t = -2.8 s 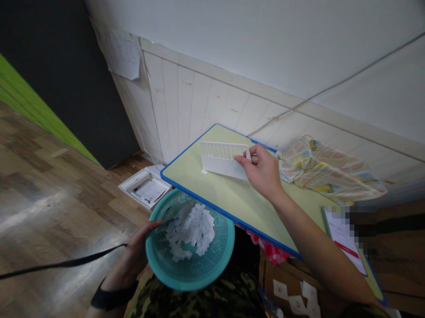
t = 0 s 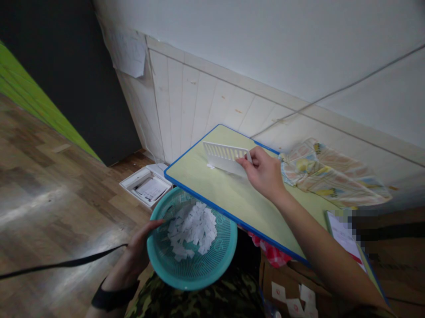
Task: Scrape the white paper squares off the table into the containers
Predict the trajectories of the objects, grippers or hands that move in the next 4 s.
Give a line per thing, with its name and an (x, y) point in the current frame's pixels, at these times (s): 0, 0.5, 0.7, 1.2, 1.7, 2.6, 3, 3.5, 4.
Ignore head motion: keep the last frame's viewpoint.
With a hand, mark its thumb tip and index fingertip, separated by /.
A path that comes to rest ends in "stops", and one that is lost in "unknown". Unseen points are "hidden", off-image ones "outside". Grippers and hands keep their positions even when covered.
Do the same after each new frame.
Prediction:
white slotted plastic scraper: (228, 160) (227, 172) (229, 183) (234, 164) (231, 179) (231, 180) (236, 187) (283, 170) (290, 178)
round teal plastic basket: (193, 238) (193, 238) (193, 239) (194, 239) (194, 238) (194, 237) (195, 238) (197, 242) (205, 252)
left hand: (165, 222)/(168, 220) (165, 222)/(171, 217) (165, 222)/(170, 221) (165, 222)/(169, 223) (165, 223)/(169, 226) (165, 223)/(172, 223) (166, 223)/(172, 224) (169, 224)/(174, 224) (182, 230)/(182, 230)
right hand: (241, 160)/(248, 163) (242, 173)/(253, 177) (247, 182)/(259, 185) (248, 165)/(257, 169) (246, 178)/(257, 182) (247, 185)/(258, 189) (252, 190)/(262, 193) (298, 175)/(307, 177) (305, 185)/(312, 187)

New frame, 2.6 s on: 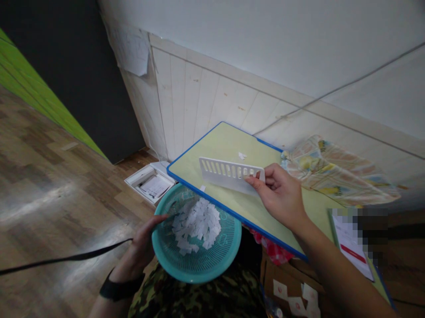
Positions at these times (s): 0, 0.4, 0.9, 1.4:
white slotted plastic scraper: (232, 176) (237, 183) (285, 167) (293, 175)
round teal plastic basket: (197, 232) (197, 232) (199, 237) (207, 247)
left hand: (168, 217)/(175, 218) (169, 218)/(175, 219) (172, 219)/(176, 219) (185, 225)/(185, 225)
right hand: (249, 181)/(260, 185) (253, 186)/(264, 190) (301, 172)/(310, 174) (308, 182)/(316, 184)

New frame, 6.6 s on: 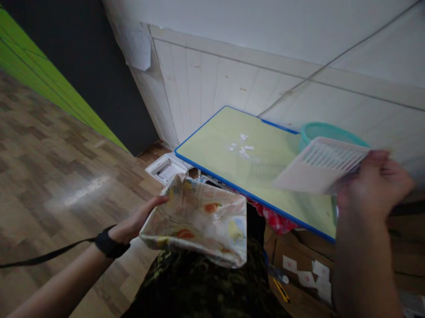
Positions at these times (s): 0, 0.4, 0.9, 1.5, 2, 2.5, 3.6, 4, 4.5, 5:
white slotted plastic scraper: (324, 167) (302, 164) (285, 163) (288, 160) (279, 172) (274, 165) (291, 183) (283, 177) (291, 182) (280, 186)
rectangular fruit-patterned tray: (198, 221) (211, 214) (221, 213) (221, 211) (222, 209) hidden (224, 209) stops
left hand: (172, 197)/(178, 204) (184, 200)/(190, 201) (197, 195)/(200, 191) (199, 190)/(201, 186) (198, 188)/(201, 185) unknown
right hand: (379, 150)/(354, 161) (327, 167)/(338, 167) (300, 171)/(304, 168) (304, 169)/(306, 167) (299, 179)/(300, 177) (294, 172)/(293, 169) (310, 192)/(310, 189) (299, 188)/(298, 185) (311, 194)/(311, 191) (299, 197)/(297, 193)

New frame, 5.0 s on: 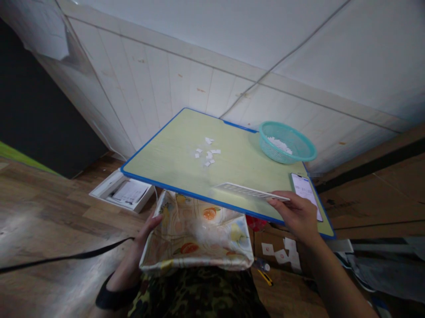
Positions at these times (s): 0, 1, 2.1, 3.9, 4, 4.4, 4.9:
white slotted plastic scraper: (251, 192) (251, 182) (248, 193) (252, 197) (252, 192) (234, 187) (241, 176)
rectangular fruit-patterned tray: (199, 231) (198, 231) (198, 232) (196, 232) (196, 232) (189, 230) (188, 232)
left hand: (161, 215)/(167, 207) (164, 212)/(166, 202) (163, 212)/(173, 206) (160, 214)/(169, 206) (161, 213)/(168, 206) (154, 211)/(159, 205) (152, 217)/(151, 212)
right hand: (270, 200)/(267, 197) (266, 191)/(264, 188) (266, 199)/(263, 196) (271, 207)/(273, 201) (269, 201)/(270, 196) (251, 193)/(250, 190) (259, 184)/(260, 181)

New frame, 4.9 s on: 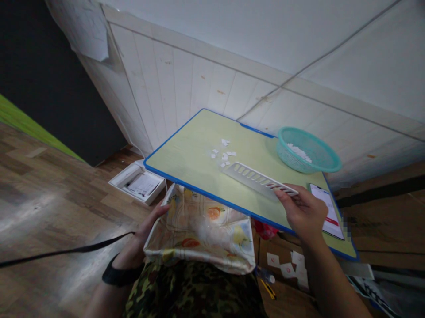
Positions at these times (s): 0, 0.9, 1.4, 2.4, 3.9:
white slotted plastic scraper: (259, 180) (249, 180) (253, 187) (257, 195) (243, 191)
left hand: (170, 211)/(169, 206) (170, 208)/(175, 202) (171, 209)/(174, 203) (169, 212)/(175, 207) (171, 209)/(178, 199)
right hand: (278, 191)/(279, 188) (266, 188)/(264, 185) (272, 195)/(269, 192) (278, 203)/(277, 200) (262, 197)/(259, 196)

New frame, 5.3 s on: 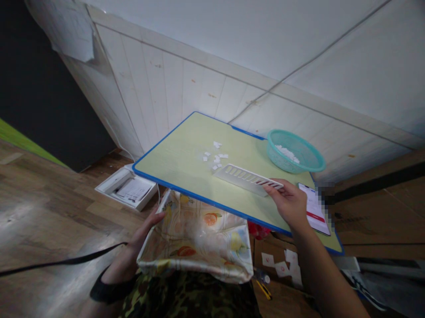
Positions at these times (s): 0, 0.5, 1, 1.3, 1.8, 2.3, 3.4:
white slotted plastic scraper: (247, 179) (244, 188) (256, 204) (254, 198) (254, 209) hidden (249, 178)
right hand: (265, 187)/(263, 183) (261, 194)/(258, 191) (277, 214)/(274, 211) (273, 209)/(270, 206) (276, 216)/(273, 213) unknown

